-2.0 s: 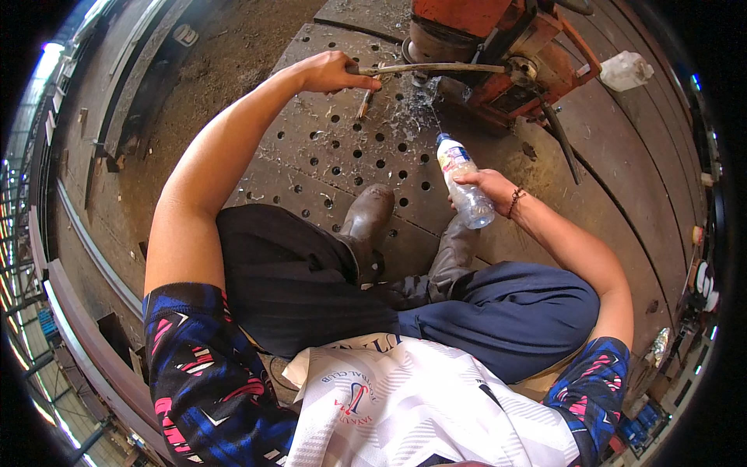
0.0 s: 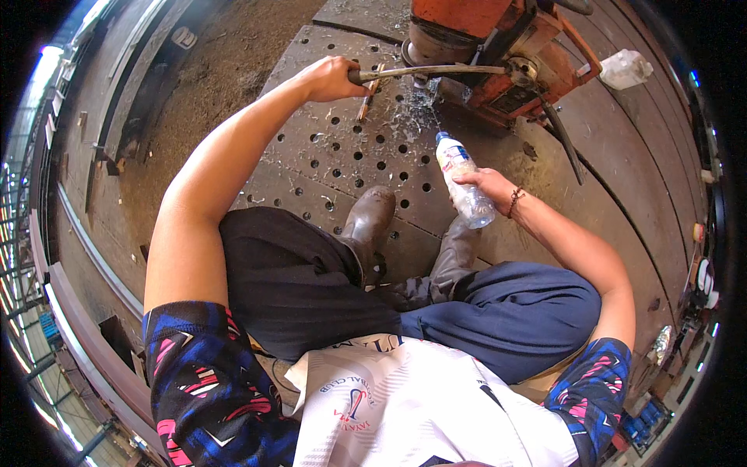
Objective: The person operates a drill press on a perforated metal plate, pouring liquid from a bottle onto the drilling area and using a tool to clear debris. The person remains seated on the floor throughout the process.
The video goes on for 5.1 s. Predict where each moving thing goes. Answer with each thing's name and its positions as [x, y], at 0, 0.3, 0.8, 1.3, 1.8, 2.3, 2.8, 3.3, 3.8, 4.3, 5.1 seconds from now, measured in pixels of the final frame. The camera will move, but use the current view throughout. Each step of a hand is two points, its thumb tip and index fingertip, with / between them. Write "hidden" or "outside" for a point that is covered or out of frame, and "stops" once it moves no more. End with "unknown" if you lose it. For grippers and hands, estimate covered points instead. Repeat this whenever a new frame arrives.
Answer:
left hand: [368, 92]/[352, 80] [369, 93]/[355, 80] [369, 95]/[352, 85] [369, 96]/[346, 91] [370, 97]/[345, 95] stops
right hand: [456, 180]/[453, 184] [456, 180]/[454, 185] [456, 177]/[453, 183] [457, 176]/[453, 181] [456, 179]/[453, 182] [456, 167]/[454, 181] stops

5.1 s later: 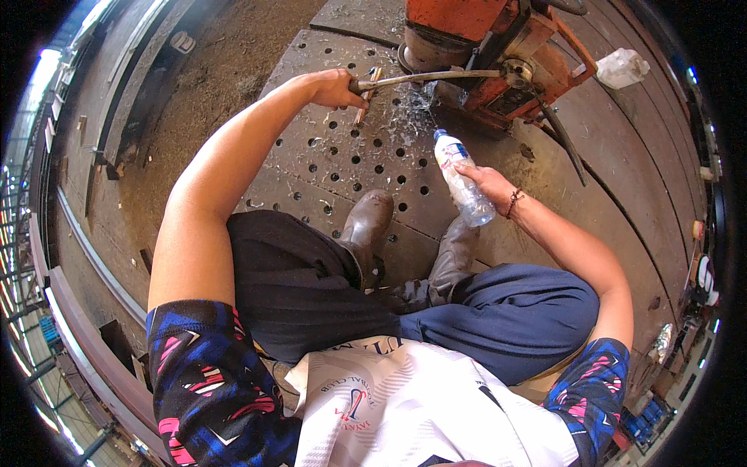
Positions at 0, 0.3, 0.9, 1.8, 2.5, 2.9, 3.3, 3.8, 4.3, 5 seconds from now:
left hand: [366, 106]/[344, 102] [367, 108]/[343, 102] [359, 115]/[343, 108] [358, 113]/[344, 105] [339, 120]/[333, 101] stops

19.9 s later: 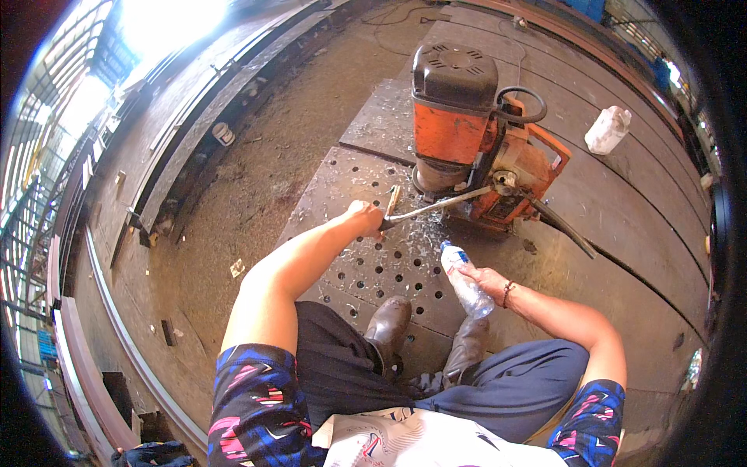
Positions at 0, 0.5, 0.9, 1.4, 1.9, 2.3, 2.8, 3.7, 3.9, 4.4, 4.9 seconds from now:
clear plastic water bottle with blue cap: [467, 280] [468, 277] [479, 256] [459, 278] [467, 270] [468, 268] [470, 270] [453, 255] [459, 260] [461, 277] [464, 274]
left hand: [378, 241]/[372, 228] [389, 249]/[375, 233] [486, 241]/[464, 253] [461, 267]/[455, 264] [470, 263]/[465, 259] [470, 258]/[467, 255] [473, 260]/[467, 257] [465, 261]/[436, 244] [472, 266]/[459, 255] [466, 266]/[464, 270] [468, 266]/[466, 269]
right hand: [460, 270]/[457, 279] [460, 263]/[459, 279] [468, 259]/[473, 266] [593, 217]/[606, 216] [597, 229]/[595, 241] [593, 229]/[593, 246] [593, 226]/[595, 246] stops

